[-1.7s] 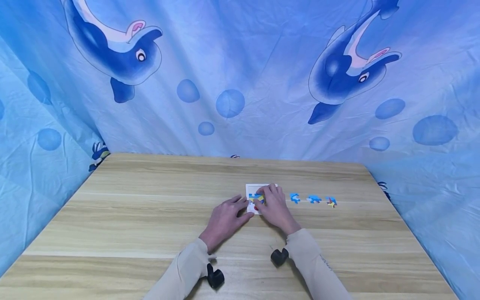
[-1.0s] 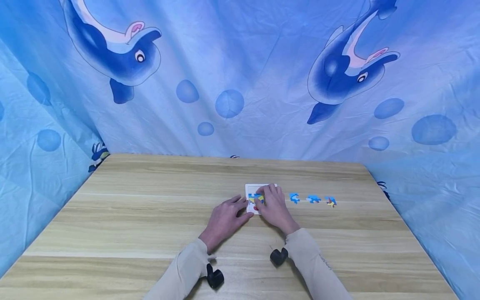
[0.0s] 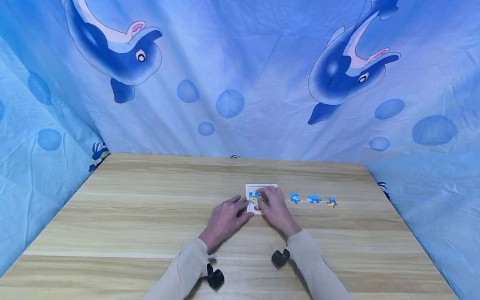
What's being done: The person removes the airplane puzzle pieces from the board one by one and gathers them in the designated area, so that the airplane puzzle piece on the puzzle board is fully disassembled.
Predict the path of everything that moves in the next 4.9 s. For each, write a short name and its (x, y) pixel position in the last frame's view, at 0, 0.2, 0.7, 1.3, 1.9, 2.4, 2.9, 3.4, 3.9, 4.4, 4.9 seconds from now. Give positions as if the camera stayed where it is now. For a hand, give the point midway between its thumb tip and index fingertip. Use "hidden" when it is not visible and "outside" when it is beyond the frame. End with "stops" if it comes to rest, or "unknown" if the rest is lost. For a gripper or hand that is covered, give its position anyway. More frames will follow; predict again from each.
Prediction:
blue and yellow edge puzzle piece: (254, 197) (254, 198) (254, 198) (254, 197) (254, 197) (257, 196) (266, 200) (285, 209) (297, 216) stops
right hand: (253, 197) (253, 196) (253, 196) (252, 196) (252, 197) (254, 196) (265, 202) (283, 210) (296, 217) (300, 219) (301, 219)

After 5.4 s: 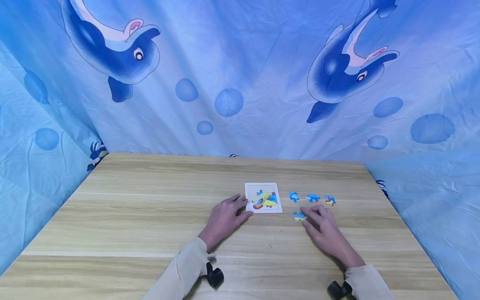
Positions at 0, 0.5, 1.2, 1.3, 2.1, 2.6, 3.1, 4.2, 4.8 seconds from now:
right hand: (300, 217) (295, 213) (271, 201) (269, 200) (256, 195) stops

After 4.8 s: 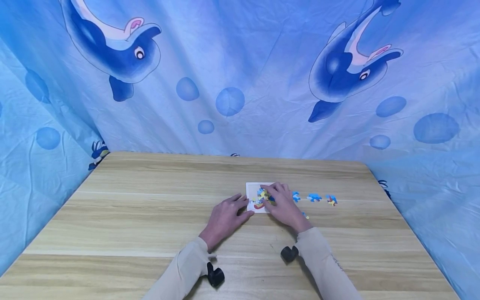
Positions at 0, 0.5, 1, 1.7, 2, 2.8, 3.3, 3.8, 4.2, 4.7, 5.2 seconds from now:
mostly yellow four-tab puzzle piece: (263, 194) (264, 193) (264, 193) (268, 195) (276, 199) (298, 209) (311, 214) (319, 218) stops
right hand: (258, 194) (260, 193) (261, 194) (266, 195) (274, 199) (298, 207) (311, 213) (320, 217) (321, 216) stops

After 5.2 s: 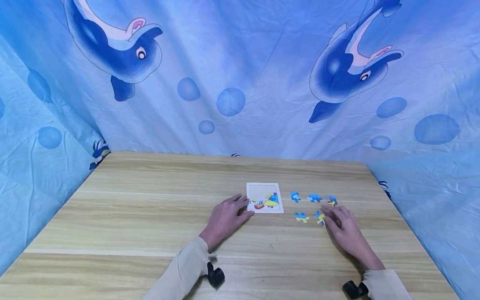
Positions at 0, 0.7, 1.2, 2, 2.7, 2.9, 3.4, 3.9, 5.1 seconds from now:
right hand: (323, 214) (299, 204) (278, 200) (266, 197) (265, 197) (265, 197) (266, 197) (268, 196) (274, 197)

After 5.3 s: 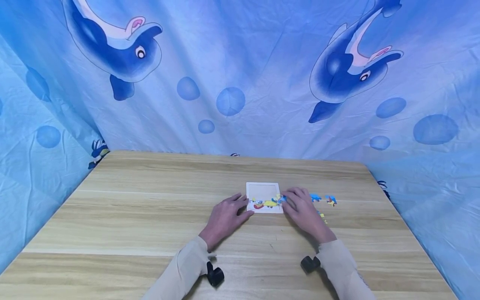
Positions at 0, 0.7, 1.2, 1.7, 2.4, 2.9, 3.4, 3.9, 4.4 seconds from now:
blue, yellow and red puzzle piece: (281, 199) (294, 204) (306, 208) (322, 213) (337, 221) stops
right hand: (278, 199) (294, 204) (307, 209) (323, 214) (338, 222) (341, 222) (341, 221) (326, 214) (296, 208)

